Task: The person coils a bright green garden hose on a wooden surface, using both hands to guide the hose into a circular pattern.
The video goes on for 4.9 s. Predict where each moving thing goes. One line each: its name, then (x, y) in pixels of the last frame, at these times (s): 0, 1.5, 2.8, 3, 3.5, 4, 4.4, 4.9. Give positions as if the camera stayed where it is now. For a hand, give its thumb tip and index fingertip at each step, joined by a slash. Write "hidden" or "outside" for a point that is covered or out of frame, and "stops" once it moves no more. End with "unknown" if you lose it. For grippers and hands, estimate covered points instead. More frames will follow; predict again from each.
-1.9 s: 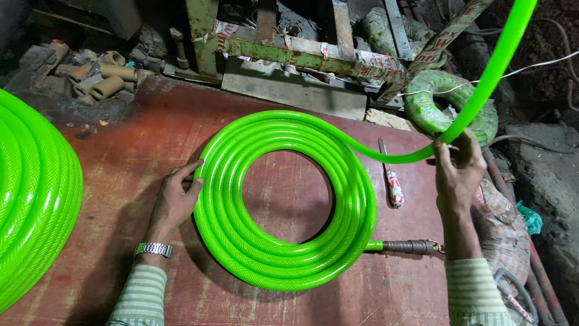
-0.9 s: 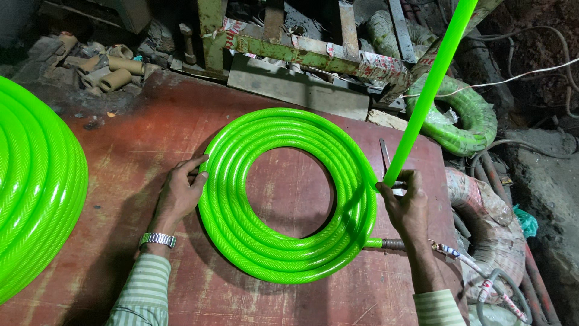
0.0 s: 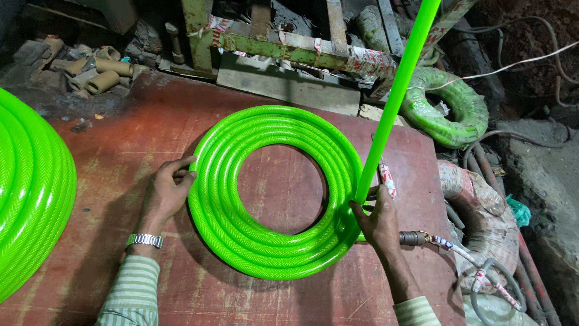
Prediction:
bright green garden hose: (281, 126) (283, 127) (294, 127) stops
left hand: (194, 175)/(194, 158) (237, 169)/(233, 176) (280, 188)/(280, 174) (275, 188)/(275, 177) (256, 171)/(256, 159) (234, 159)/(234, 152) (225, 165)/(222, 150) (234, 183)/(233, 173)
right hand: (349, 203)/(366, 195) (325, 190)/(334, 166) (294, 233)/(295, 213) (313, 241)/(310, 222) (316, 239)/(310, 222) (321, 239)/(312, 223) (320, 237)/(310, 222) (328, 253)/(318, 236)

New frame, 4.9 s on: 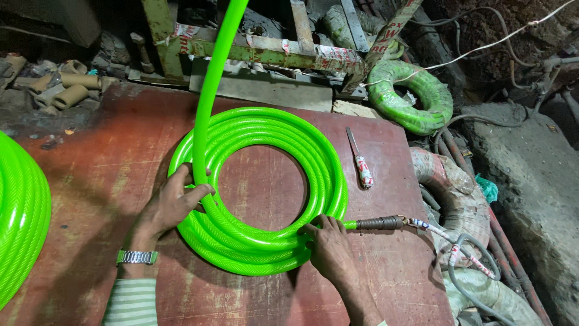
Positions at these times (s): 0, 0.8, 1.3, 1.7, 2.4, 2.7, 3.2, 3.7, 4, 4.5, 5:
left hand: (210, 186)/(208, 176) (201, 175)/(192, 173) (190, 169)/(184, 164) (190, 175)/(183, 170) (184, 179)/(176, 162) (184, 180)/(177, 165) (188, 182)/(177, 159) (194, 184)/(196, 158) (200, 176)/(197, 157) (192, 180)/(198, 153) (192, 184)/(199, 162)
right hand: (311, 246)/(300, 231) (285, 257)/(274, 247) (284, 260)/(274, 250) (278, 264)/(275, 253) (223, 258)/(221, 242) (224, 259)/(220, 245) (226, 263)/(221, 243) (272, 63)/(277, 57) outside (325, 40)/(331, 39) (378, 81)/(381, 78)

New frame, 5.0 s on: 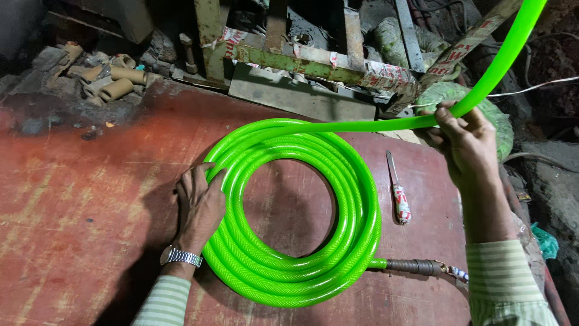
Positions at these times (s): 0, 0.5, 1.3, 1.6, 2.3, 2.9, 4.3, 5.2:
left hand: (217, 194)/(226, 172) (214, 192)/(224, 171) (213, 193)/(222, 172) (215, 193)/(223, 172) (216, 192)/(223, 173) (214, 195)/(219, 171) (210, 192)/(217, 172) (228, 180)/(235, 162)
right hand: (439, 112)/(443, 108) (394, 127)/(399, 123) (378, 147)/(383, 146) (369, 154)/(376, 150) (368, 160)/(384, 148) (402, 175)/(423, 164) (363, 204)/(373, 200) (360, 223)/(359, 207)

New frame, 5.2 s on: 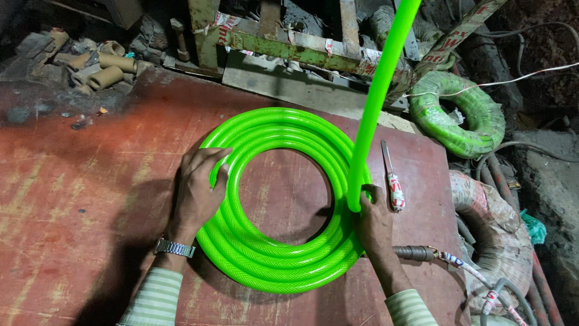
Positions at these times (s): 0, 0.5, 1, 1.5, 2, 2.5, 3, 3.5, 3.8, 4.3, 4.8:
bright green garden hose: (285, 129) (284, 125) (299, 130) (299, 132) (299, 132) (301, 131) (303, 132) (302, 131) stops
left hand: (225, 168)/(232, 149) (301, 161)/(293, 134) (310, 134)/(306, 120) (262, 157)/(258, 141) (254, 175)/(253, 160) (255, 182)/(256, 170) (251, 193)/(251, 178) (248, 195)/(246, 181) (246, 193)/(241, 165) (234, 180)/(227, 150) (222, 175)/(221, 167)
right hand: (356, 211)/(356, 195) (355, 213)/(347, 200) (357, 214)/(347, 200) (330, 220)/(328, 200) (344, 216)/(329, 203) (347, 227)/(339, 207) (306, 250)/(289, 218) (311, 259)/(292, 239) (305, 259)/(293, 245) (306, 261)/(297, 248) (307, 261)/(298, 251)

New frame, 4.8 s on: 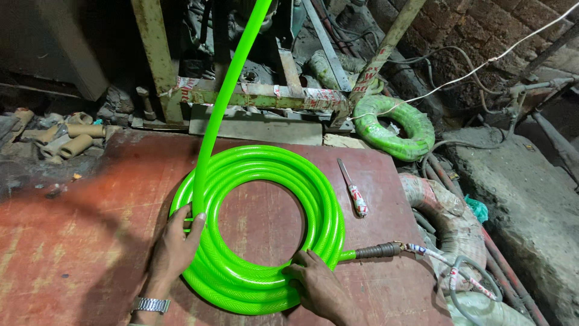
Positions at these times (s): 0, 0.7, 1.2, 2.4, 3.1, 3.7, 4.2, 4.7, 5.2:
left hand: (201, 217)/(199, 210) (200, 223)/(188, 202) (199, 225)/(187, 200) (203, 231)/(204, 198) (203, 230)/(203, 200) (203, 230)/(204, 202) (205, 229)/(209, 205) (205, 228)/(204, 208) (205, 231)/(204, 205)
right hand: (292, 281)/(282, 274) (268, 299)/(255, 278) (257, 295)/(255, 280) (272, 150)/(273, 142) (261, 23)/(272, 11) (281, 87)/(281, 83) (362, 181)/(356, 178) (341, 191)/(339, 185) (326, 191)/(325, 186)

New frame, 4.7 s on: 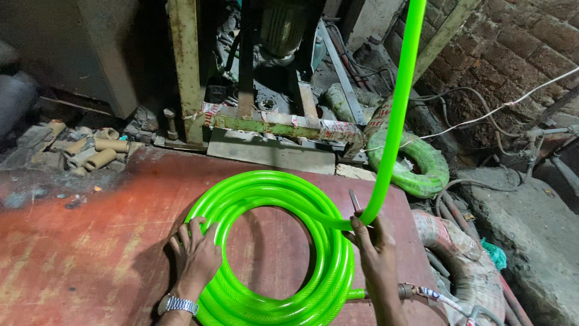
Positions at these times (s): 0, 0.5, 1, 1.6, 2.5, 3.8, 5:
left hand: (215, 248)/(216, 227) (214, 251)/(216, 224) (214, 249)/(216, 224) (212, 252)/(215, 225) (215, 266)/(210, 239) (211, 265)/(211, 240) (211, 264)/(209, 241)
right hand: (355, 222)/(352, 216) (339, 221)/(338, 216) (330, 219)/(332, 213) (329, 227)/(324, 219) (325, 234)/(325, 223) (309, 259)/(317, 243) (289, 276)/(292, 258)

